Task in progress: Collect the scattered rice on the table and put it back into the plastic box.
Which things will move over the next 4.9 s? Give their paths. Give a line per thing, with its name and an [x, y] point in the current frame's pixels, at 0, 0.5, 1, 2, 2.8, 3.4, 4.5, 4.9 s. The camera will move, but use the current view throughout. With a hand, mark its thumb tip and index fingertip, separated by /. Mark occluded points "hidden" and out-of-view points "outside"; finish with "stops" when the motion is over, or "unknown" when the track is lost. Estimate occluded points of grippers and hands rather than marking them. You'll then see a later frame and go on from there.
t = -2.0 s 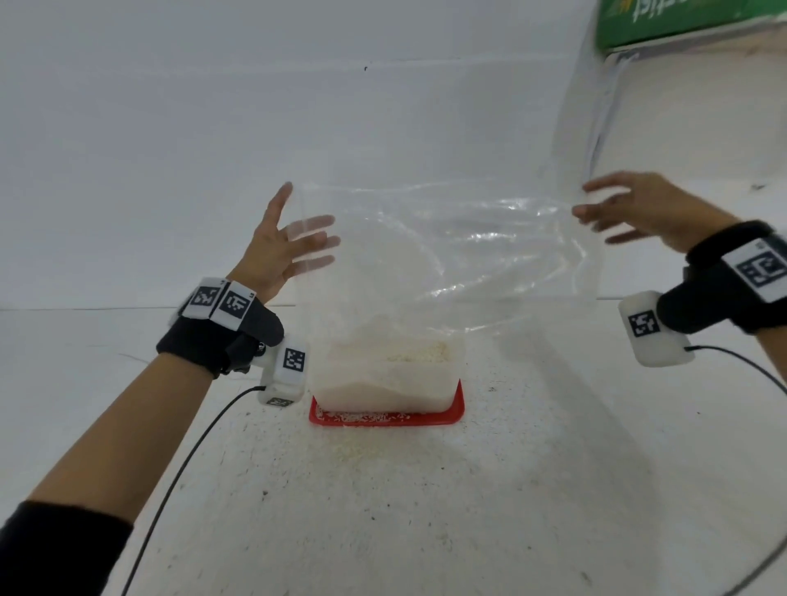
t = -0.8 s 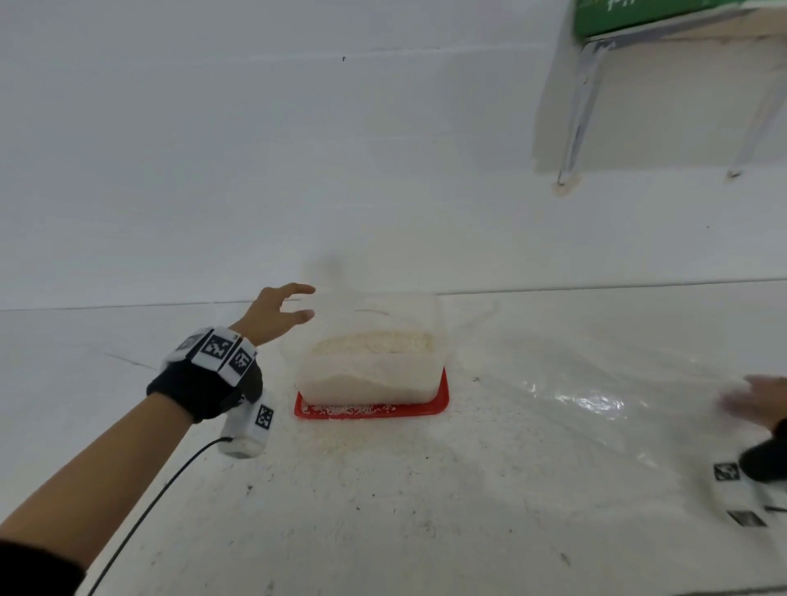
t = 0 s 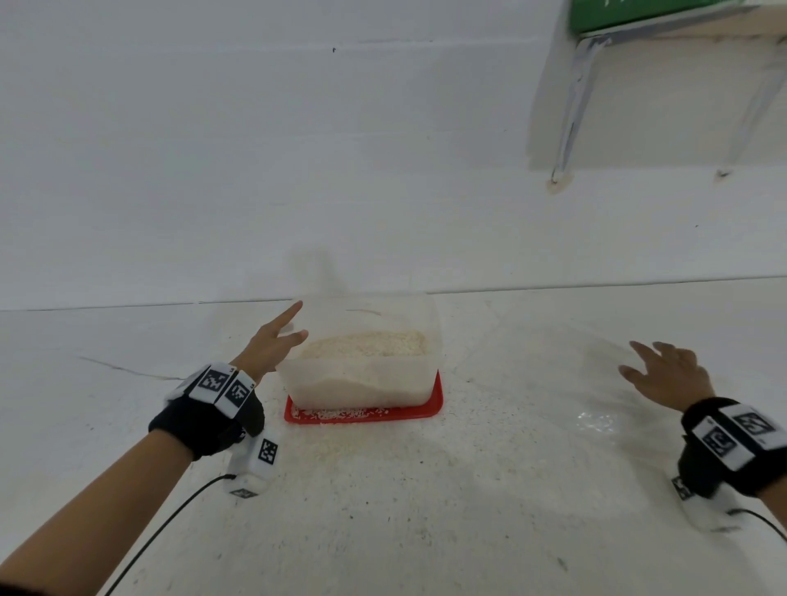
translucent plastic box with rice: [363, 358] [363, 358] [360, 356] [282, 336] [263, 345] [257, 342] [255, 333] [258, 334]
red plastic lid: [364, 412] [364, 412] [364, 412] [364, 412] [383, 387] [372, 396] [387, 397] [420, 385]
left hand: [307, 326]/[300, 296] [308, 328]/[306, 300] [305, 309]/[304, 290] [218, 294]/[225, 277] [283, 337]/[293, 323] [271, 329]/[277, 321] [265, 322]/[274, 305] [268, 325]/[274, 309]
right hand: [620, 366]/[635, 341] [470, 321]/[467, 310] [412, 321]/[412, 298] [357, 320]/[332, 284] [402, 387]/[411, 346] [426, 374]/[412, 358] [450, 365]/[429, 352] [483, 354]/[465, 343]

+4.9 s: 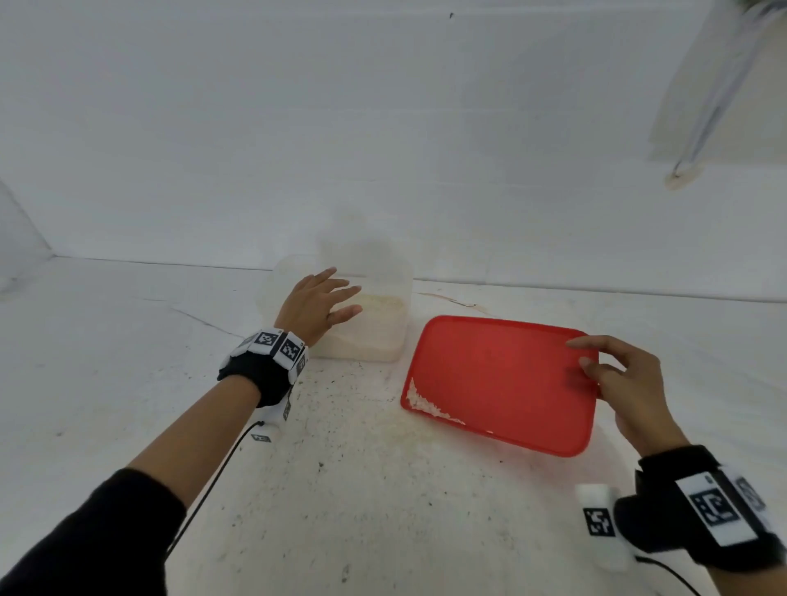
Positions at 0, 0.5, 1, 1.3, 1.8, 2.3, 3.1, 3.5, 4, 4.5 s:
red plastic lid: [503, 382] [503, 362] [515, 351] [511, 353] [529, 342] [488, 341] [473, 337] stops
spilled rice grains: [417, 422] [417, 422] [417, 422] [417, 422] [417, 422] [417, 422] [417, 422] [417, 422] [418, 434] [409, 443]
left hand: [360, 304]/[357, 286] [320, 288]/[310, 270] [316, 288]/[307, 270] [313, 289]/[305, 272] [305, 291]/[298, 271] [303, 293]/[297, 277] [297, 398]/[268, 371] [383, 454]/[364, 387] [408, 461]/[399, 393] [378, 409]/[345, 367]
right hand: [581, 360]/[568, 347] [599, 365]/[562, 361] [610, 356]/[576, 366] [607, 367]/[570, 371] [625, 353]/[606, 345] [554, 330]/[546, 312] [512, 461]/[499, 402] [481, 488]/[470, 390] [455, 515]/[428, 409] [436, 428]/[432, 367]

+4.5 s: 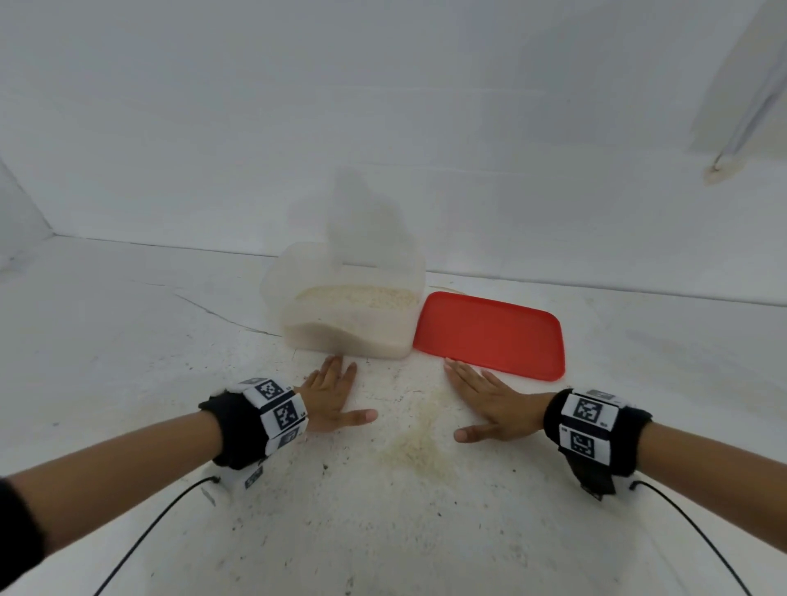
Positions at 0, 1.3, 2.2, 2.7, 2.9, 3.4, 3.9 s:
spilled rice grains: [418, 447] [400, 475] [403, 487] [412, 510] [411, 510] [427, 498] [406, 496]
left hand: [387, 414]/[352, 363] [313, 460]/[318, 405] [391, 427]/[358, 373] [418, 489]/[406, 415] [430, 449]/[409, 386] [426, 542]/[435, 448] [359, 542]/[356, 433]
right hand: [449, 437]/[443, 367] [454, 593]/[396, 452] [468, 498]/[440, 395] outside/[438, 452] outside/[483, 457] outside/[512, 486] outside/[520, 463]

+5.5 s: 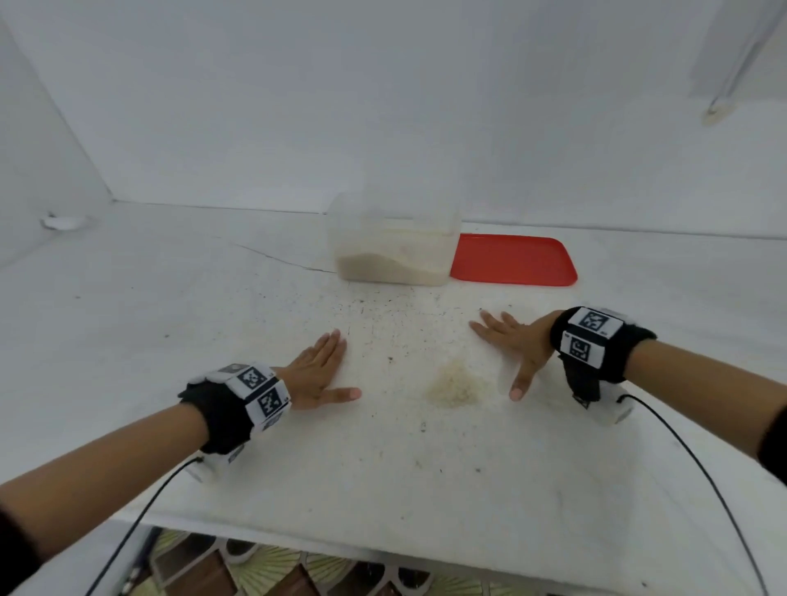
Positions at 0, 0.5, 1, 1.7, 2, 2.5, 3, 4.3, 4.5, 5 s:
spilled rice grains: [454, 386] [442, 412] [454, 405] [451, 413] [454, 408] [454, 408] [454, 408] [436, 423] [446, 428] [457, 430]
left hand: [365, 393]/[344, 341] [449, 464]/[433, 390] [405, 365]/[411, 337] [365, 318]/[365, 301] [408, 336]/[392, 301] [435, 376]/[428, 339] [420, 464]/[404, 388] [384, 409]/[375, 376] [410, 429]/[385, 378] [442, 433]/[416, 376]
right hand: [502, 406]/[475, 318] [513, 519]/[439, 386] [466, 358]/[479, 307] [477, 480]/[406, 385] [496, 440]/[464, 363] [594, 496]/[584, 410] [556, 464]/[553, 399] [463, 504]/[434, 385] [543, 535]/[532, 414] [509, 433]/[531, 394]

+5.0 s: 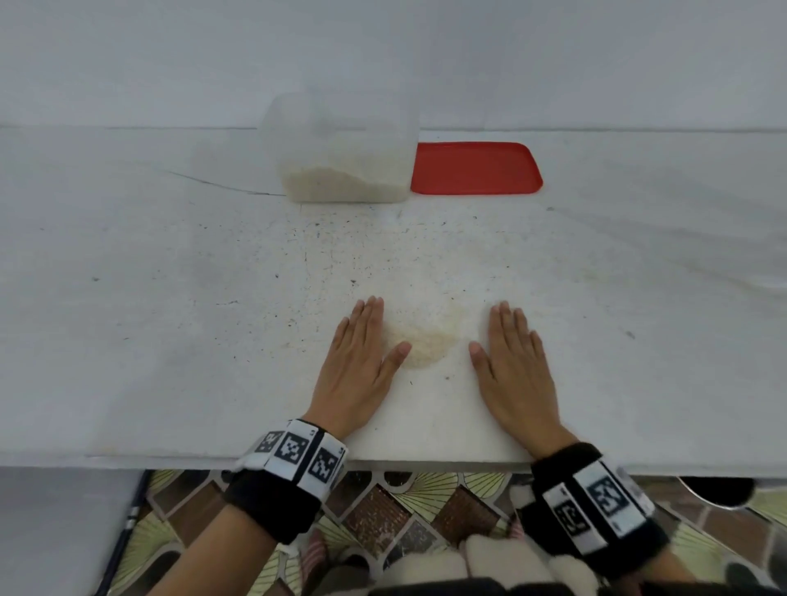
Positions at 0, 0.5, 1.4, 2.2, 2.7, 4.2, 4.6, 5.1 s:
spilled rice grains: [424, 344] [422, 341] [417, 346] [409, 351] [412, 351] [413, 370] stops
left hand: [408, 346]/[379, 295] [390, 328]/[385, 296] [397, 348]/[394, 303] [406, 362]/[401, 323] [397, 362]/[402, 350] [371, 259]/[375, 254] [338, 115]/[340, 106] [322, 90]/[328, 86]
right hand: [475, 340]/[496, 301] [457, 338]/[460, 296] [445, 357]/[425, 320] [410, 368]/[409, 323] [421, 364]/[412, 352] [419, 267]/[410, 255] [393, 106]/[385, 83] [362, 104]/[358, 100]

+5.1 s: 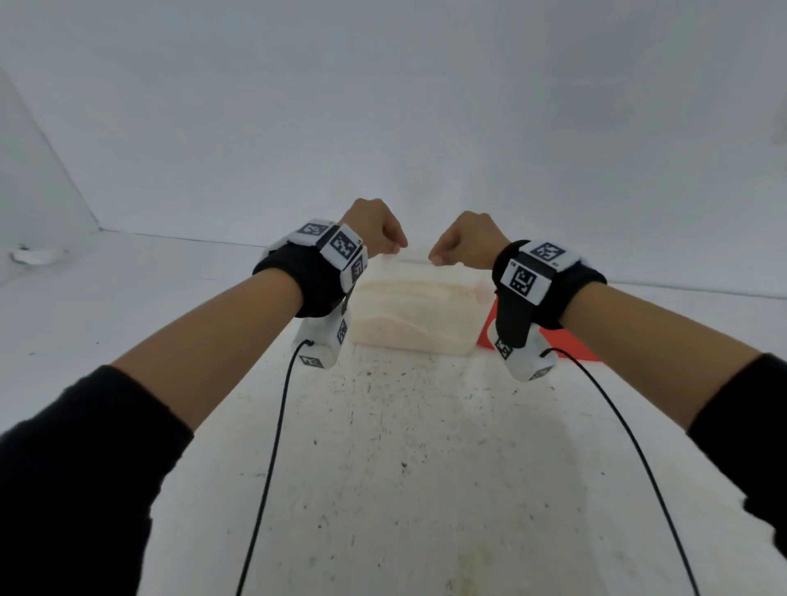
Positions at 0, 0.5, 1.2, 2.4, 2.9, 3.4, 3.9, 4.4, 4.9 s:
spilled rice grains: [471, 573] [471, 573] [471, 573] [471, 573] [471, 573] outside outside stops
left hand: [398, 247]/[404, 242] [386, 244]/[415, 251] [383, 445]/[400, 429] [460, 559]/[450, 441] [423, 435]/[384, 368] outside/[477, 496] [386, 476]/[355, 387] [444, 515]/[444, 433] [327, 394]/[317, 352]
right hand: [436, 260]/[431, 255] [446, 250]/[428, 257] outside/[475, 470] outside/[494, 491] [588, 474]/[566, 388] outside/[486, 519] [708, 583]/[676, 459] [605, 443]/[630, 389] [513, 413]/[525, 358]

